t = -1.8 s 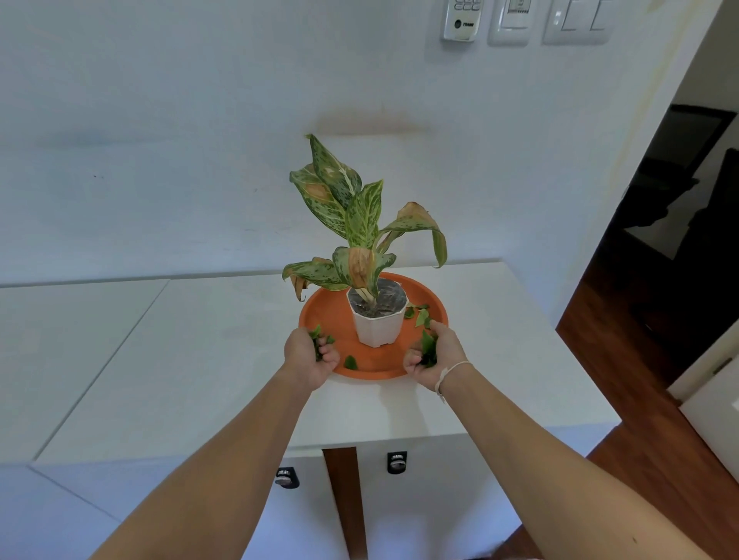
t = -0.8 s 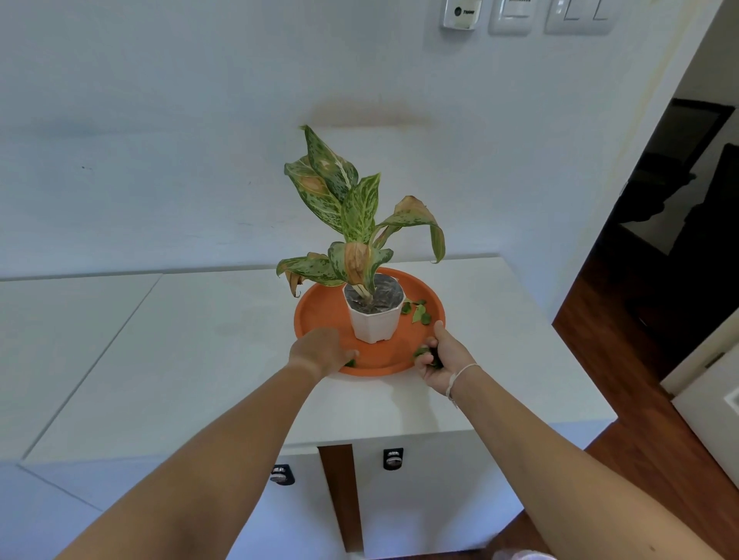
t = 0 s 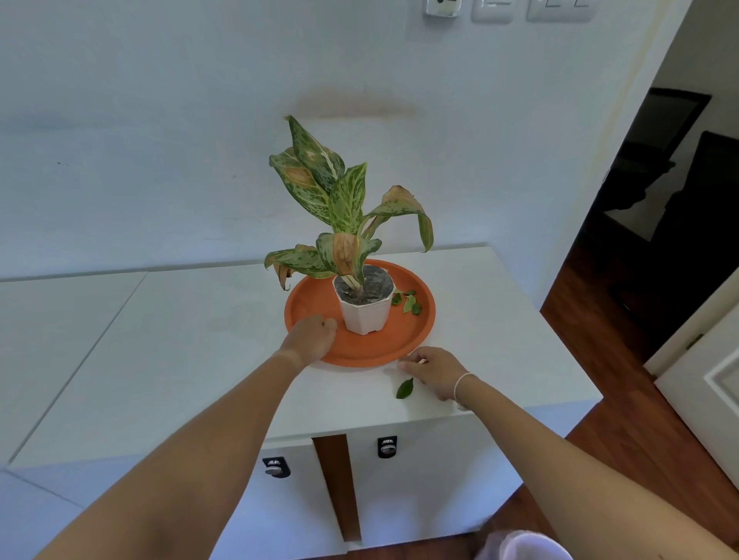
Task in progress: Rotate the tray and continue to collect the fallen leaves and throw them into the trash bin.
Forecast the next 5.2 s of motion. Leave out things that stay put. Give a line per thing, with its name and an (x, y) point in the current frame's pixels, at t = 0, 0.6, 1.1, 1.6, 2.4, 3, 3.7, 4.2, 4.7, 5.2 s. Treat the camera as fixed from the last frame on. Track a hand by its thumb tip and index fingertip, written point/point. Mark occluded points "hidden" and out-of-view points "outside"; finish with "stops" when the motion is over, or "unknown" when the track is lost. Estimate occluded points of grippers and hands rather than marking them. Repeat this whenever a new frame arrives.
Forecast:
small handful of green leaves: hidden (317, 337) (335, 345) (489, 357) (624, 538) outside outside stops
handful of dark green leaves: (420, 361) (420, 377) (422, 387) (565, 412) outside outside outside stops
left hand: (328, 318)/(328, 336) (318, 337)/(310, 342) (339, 345)/(334, 352) (476, 360)/(471, 358) (599, 532)/(614, 540) (546, 557)/outside (553, 545)/(542, 554) (560, 554)/(551, 559) outside/(541, 558) outside/(554, 557)
right hand: (399, 359)/(407, 371) (406, 382)/(406, 386) (403, 386)/(414, 393) (555, 395)/(565, 408) outside outside outside outside outside outside

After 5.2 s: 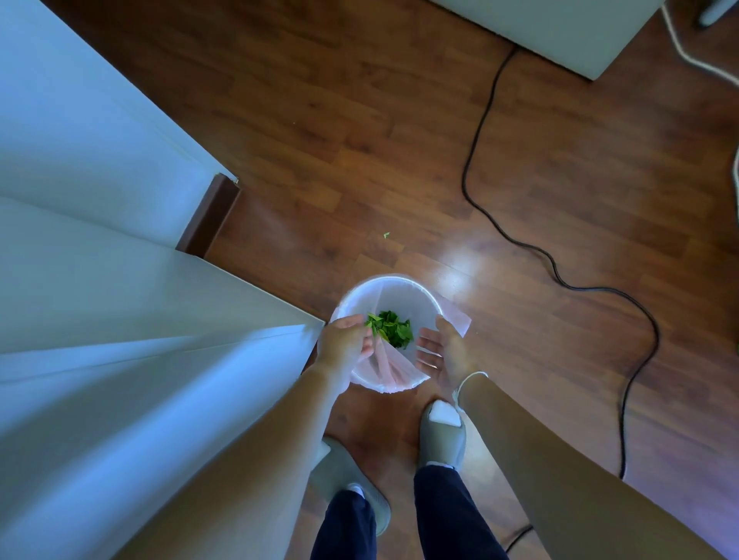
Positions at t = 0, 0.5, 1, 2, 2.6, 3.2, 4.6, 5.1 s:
left hand: (366, 335)/(365, 320) (255, 44)/(285, 50) unknown
right hand: (433, 319)/(413, 332) (441, 25)/(400, 107) unknown

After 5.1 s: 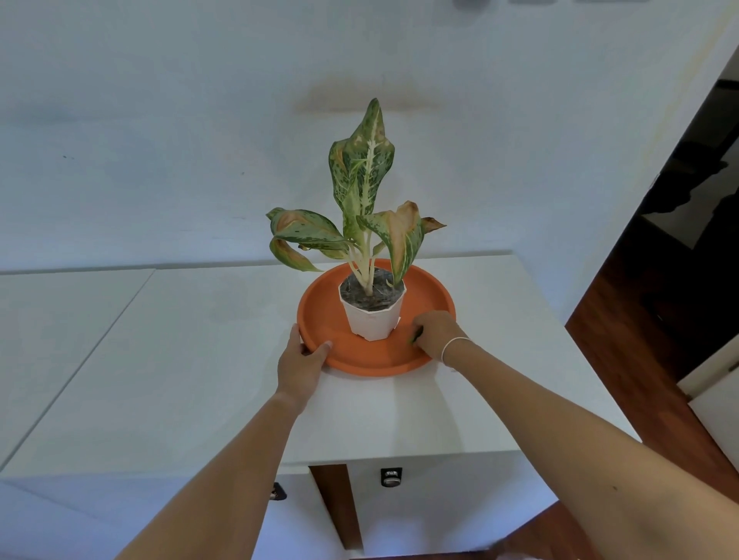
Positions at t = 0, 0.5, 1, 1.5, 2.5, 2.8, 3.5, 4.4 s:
cluster of small green leaves: (417, 334) (418, 320) (435, 336) (433, 342) hidden hidden hidden outside
left hand: (329, 333)/(305, 318) (326, 333)/(303, 320) (318, 339)/(302, 324) (322, 342)/(307, 327) (564, 405)/(571, 391) (705, 520)/(715, 509) outside outside
right hand: (424, 336)/(413, 343) (412, 321)/(410, 314) (428, 314)/(426, 327) (425, 322)/(418, 334) (599, 361)/(597, 392) outside outside outside

